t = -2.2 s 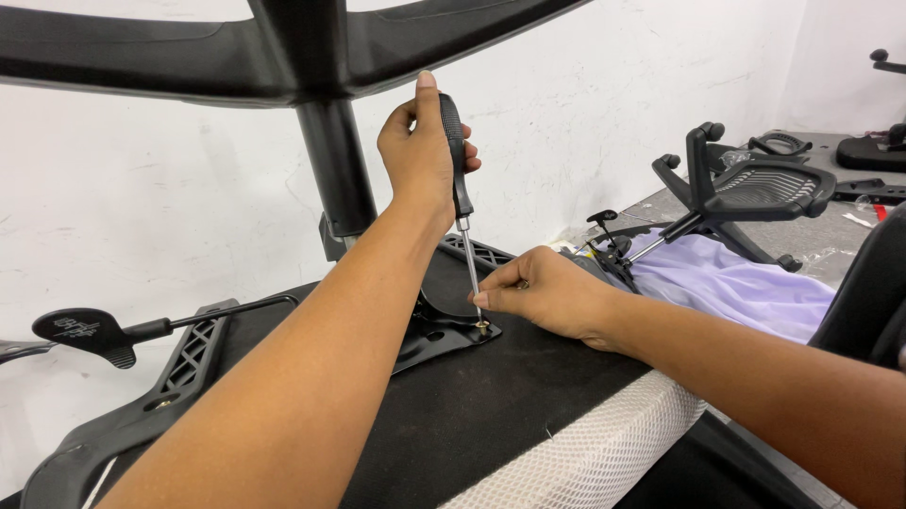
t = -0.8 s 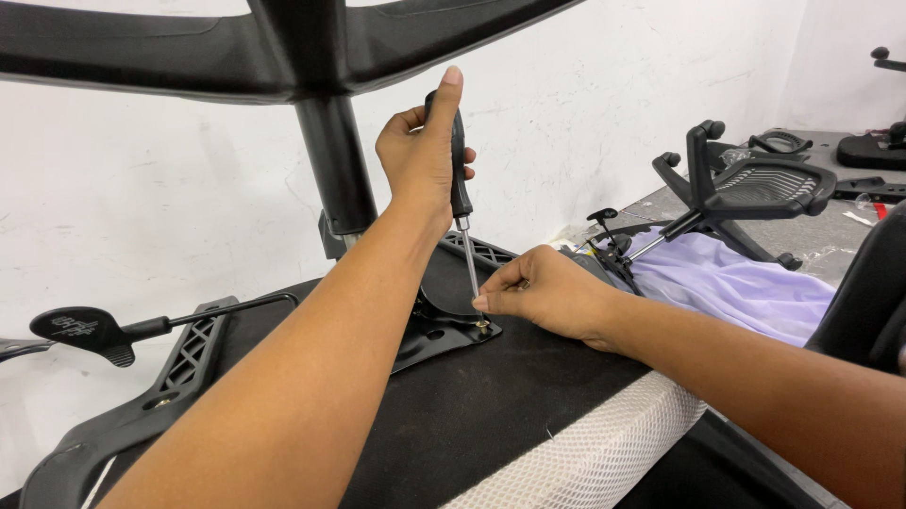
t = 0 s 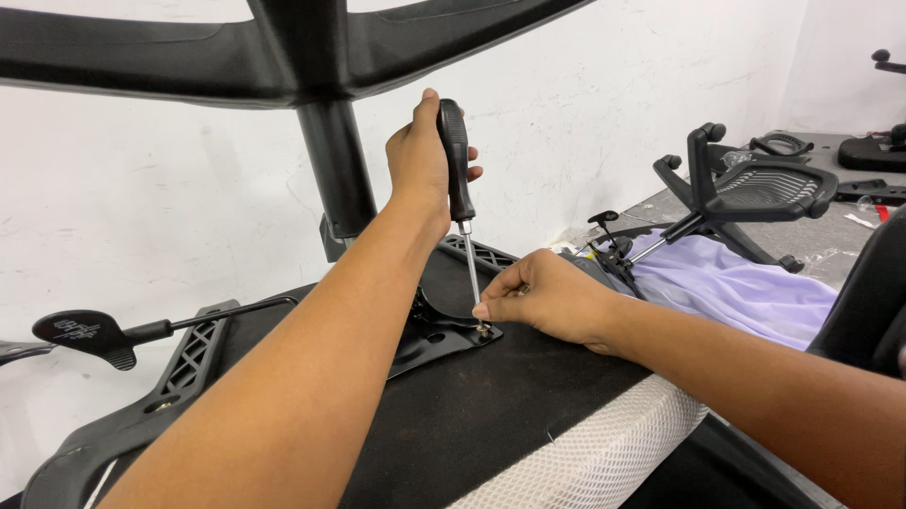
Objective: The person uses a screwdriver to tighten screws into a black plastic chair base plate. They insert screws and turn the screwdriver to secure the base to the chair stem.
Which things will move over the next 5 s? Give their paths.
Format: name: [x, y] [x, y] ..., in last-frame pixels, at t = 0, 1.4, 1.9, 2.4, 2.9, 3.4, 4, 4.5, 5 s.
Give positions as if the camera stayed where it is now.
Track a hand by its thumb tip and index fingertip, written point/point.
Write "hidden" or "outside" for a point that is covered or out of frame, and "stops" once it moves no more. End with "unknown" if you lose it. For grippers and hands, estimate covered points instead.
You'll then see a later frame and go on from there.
left hand: [429, 90]/[465, 126] [416, 97]/[461, 108] [453, 76]/[459, 115] [463, 84]/[454, 118] [430, 84]/[455, 115] [423, 99]/[449, 86] [449, 83]/[469, 90] [450, 79]/[464, 111] [459, 75]/[480, 115]

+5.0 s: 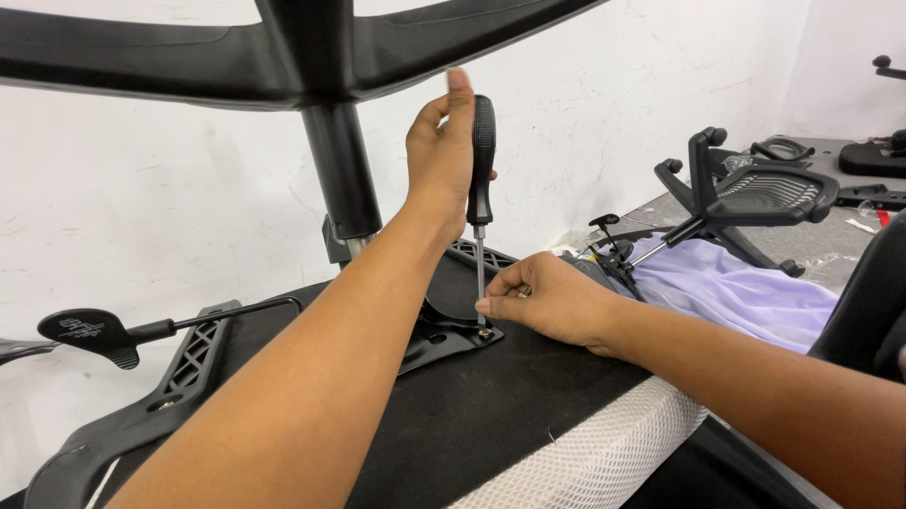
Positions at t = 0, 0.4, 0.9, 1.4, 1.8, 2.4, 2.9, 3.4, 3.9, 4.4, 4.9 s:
left hand: [462, 78]/[482, 117] [440, 101]/[479, 107] [480, 86]/[485, 116] [484, 81]/[484, 114] [464, 80]/[496, 98] [461, 98]/[498, 127] [481, 92]/[481, 116] [455, 91]/[501, 124] [455, 95]/[500, 120] [472, 82]/[476, 129] [460, 87]/[495, 126]

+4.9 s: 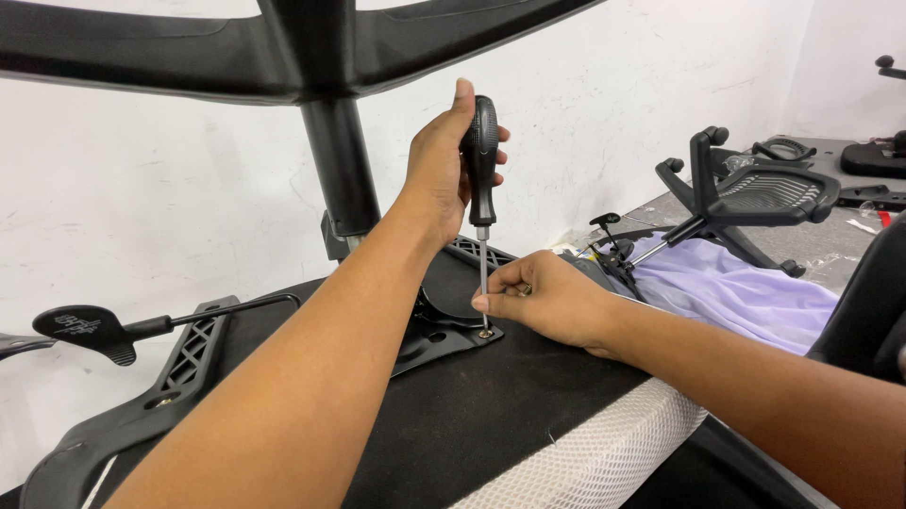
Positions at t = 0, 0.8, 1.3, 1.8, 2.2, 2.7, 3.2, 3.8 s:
black-handled screwdriver: [483, 215] [499, 211] [490, 203] [467, 193] [480, 194] [494, 203] [476, 201] [479, 208]
handful of brass screws: [522, 290] hidden hidden hidden hidden [471, 234] stops
left hand: [462, 86]/[497, 125] [496, 97]/[516, 114] [396, 208]/[384, 252] [389, 249]/[371, 259] [404, 249]/[389, 261] [418, 253]/[376, 241] [460, 248]/[457, 238] [454, 241]/[451, 240]
right hand: [474, 306]/[484, 317] [467, 286]/[479, 307] [465, 251]/[478, 284] [440, 213]/[445, 239] [451, 208]/[459, 223] [472, 209]/[470, 217] stops

